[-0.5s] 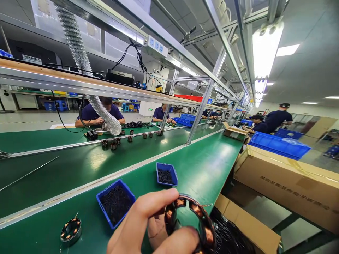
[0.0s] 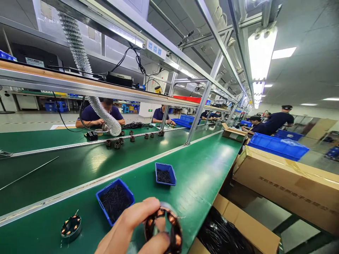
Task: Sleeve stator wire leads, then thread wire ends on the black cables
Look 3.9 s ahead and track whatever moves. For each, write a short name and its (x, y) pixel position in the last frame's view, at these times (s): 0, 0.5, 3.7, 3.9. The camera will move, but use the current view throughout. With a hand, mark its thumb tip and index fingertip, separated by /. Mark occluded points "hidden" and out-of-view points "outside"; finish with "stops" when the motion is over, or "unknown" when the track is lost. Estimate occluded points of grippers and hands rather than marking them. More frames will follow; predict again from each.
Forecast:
copper-wound ring stator: (71, 227) (71, 227) outside outside

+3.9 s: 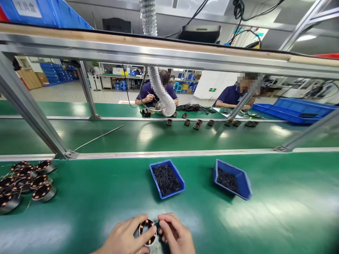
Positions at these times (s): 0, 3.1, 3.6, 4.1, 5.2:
copper-wound ring stator: (147, 232) (135, 164) stops
left hand: (149, 242)/(152, 229) (30, 201)/(25, 187) (41, 187)/(29, 183) (39, 186)/(31, 182) (105, 241)/(115, 224)

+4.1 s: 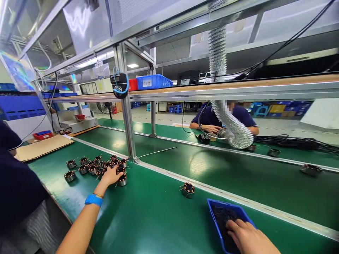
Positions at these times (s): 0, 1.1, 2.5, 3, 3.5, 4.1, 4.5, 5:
copper-wound ring stator: hidden (165, 247) outside (191, 226) (188, 203) stops
copper-wound ring stator: hidden (161, 197) (161, 197) (161, 197) (173, 237) outside outside outside
copper-wound ring stator: hidden (171, 193) (171, 193) (171, 193) (164, 207) stops
left hand: (122, 172)/(118, 167) (157, 244)/(167, 235) outside (191, 231)/(187, 219) (168, 238)/(174, 243) outside outside outside
right hand: (232, 227)/(227, 232) (240, 222)/(237, 228) outside outside unknown

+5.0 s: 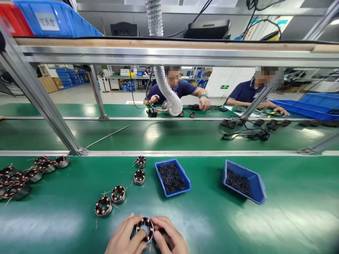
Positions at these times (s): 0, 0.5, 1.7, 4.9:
copper-wound ring stator: (145, 229) (144, 222) (144, 190) (144, 190)
copper-wound ring stator: (118, 194) (118, 194) (146, 229) (119, 185)
left hand: (143, 237)/(145, 234) (141, 224)/(146, 222) (143, 235)/(147, 236) unknown

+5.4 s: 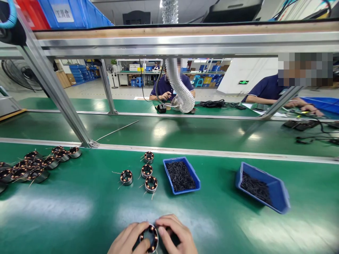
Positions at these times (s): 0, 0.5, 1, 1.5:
copper-wound ring stator: hidden (141, 211) (151, 184) (151, 184)
copper-wound ring stator: (75, 152) (75, 152) (67, 153) (85, 160)
copper-wound ring stator: (63, 155) (63, 155) (66, 163) (70, 170)
right hand: (161, 226)/(155, 220) (167, 226)/(162, 206) (177, 178)/(173, 175) (176, 177)/(173, 178)

